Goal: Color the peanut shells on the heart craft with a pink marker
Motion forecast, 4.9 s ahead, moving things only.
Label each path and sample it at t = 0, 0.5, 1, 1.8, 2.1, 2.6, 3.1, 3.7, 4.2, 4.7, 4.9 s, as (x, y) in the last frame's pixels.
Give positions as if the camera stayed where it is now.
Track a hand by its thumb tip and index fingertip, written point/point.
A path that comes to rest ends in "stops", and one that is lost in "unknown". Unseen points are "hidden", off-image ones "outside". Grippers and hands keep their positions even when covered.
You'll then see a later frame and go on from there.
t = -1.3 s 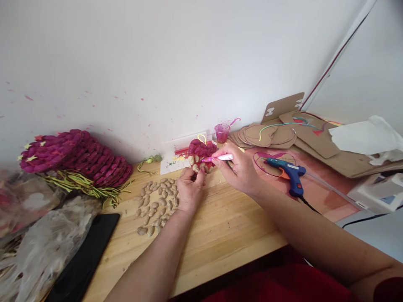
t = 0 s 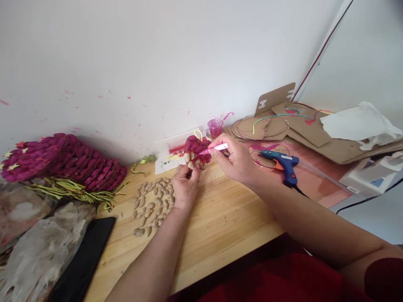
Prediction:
pink and white marker: (214, 149) (214, 151) (215, 149) (213, 152) (210, 156) (212, 153) (213, 151) (213, 151) (208, 156) stops
right hand: (210, 149)/(211, 151) (209, 151)/(210, 153) (211, 151)/(211, 152) (208, 151)/(212, 154) (205, 156)/(208, 160) (208, 152)/(210, 155) (209, 151)/(211, 153) (209, 150)/(211, 152) (205, 157)/(207, 160) (202, 161)/(204, 164) (203, 160)/(205, 163)

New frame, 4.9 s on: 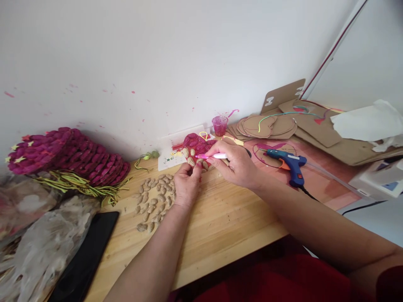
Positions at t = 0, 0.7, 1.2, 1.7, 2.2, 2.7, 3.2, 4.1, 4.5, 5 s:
pink and white marker: (212, 156) (213, 155) (212, 157) (216, 152) (216, 153) (214, 155) (215, 154) (220, 146) (226, 134) (222, 118)
peanut shell heart craft: (198, 149) (197, 150) (198, 151) (199, 151) (202, 152) (202, 152) (203, 151) (206, 155) (201, 152) (202, 151)
right hand: (207, 158)/(209, 161) (209, 156)/(210, 159) (208, 158)/(209, 161) (211, 152)/(212, 154) (211, 153)/(211, 154) (210, 155)/(211, 157) (211, 154)/(212, 157) (217, 143)/(218, 146) (225, 128)/(227, 132) (217, 118)/(219, 118)

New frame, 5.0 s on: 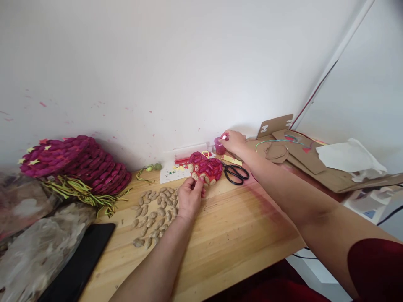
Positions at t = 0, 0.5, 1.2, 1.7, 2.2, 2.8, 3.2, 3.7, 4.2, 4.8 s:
pink and white marker: (224, 138) (225, 132) (220, 159) (218, 165) (217, 168) (217, 171) (215, 171) (218, 167) (214, 172) (215, 171)
right hand: (219, 139)/(221, 138) (219, 135)/(221, 137) (219, 148)/(223, 155) (216, 163)/(218, 164) (214, 167)/(216, 169) (212, 171)/(215, 173) (211, 170)/(214, 172) (213, 168)/(215, 170) (211, 170)/(212, 173) (210, 171)/(213, 172)

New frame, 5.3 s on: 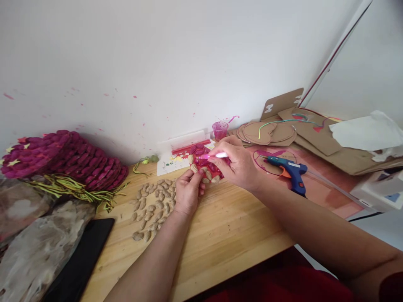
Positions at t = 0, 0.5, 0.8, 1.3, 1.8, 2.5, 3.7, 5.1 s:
pink and white marker: (213, 156) (214, 157) (216, 153) (217, 151) (216, 151) (216, 152) (220, 151) (222, 148)
right hand: (209, 157)/(211, 159) (211, 155)/(213, 156) (213, 152)/(214, 154) (213, 151)/(214, 153) (212, 151)/(213, 154) (213, 151)/(215, 153) (215, 149)/(218, 152) (218, 146)/(220, 149)

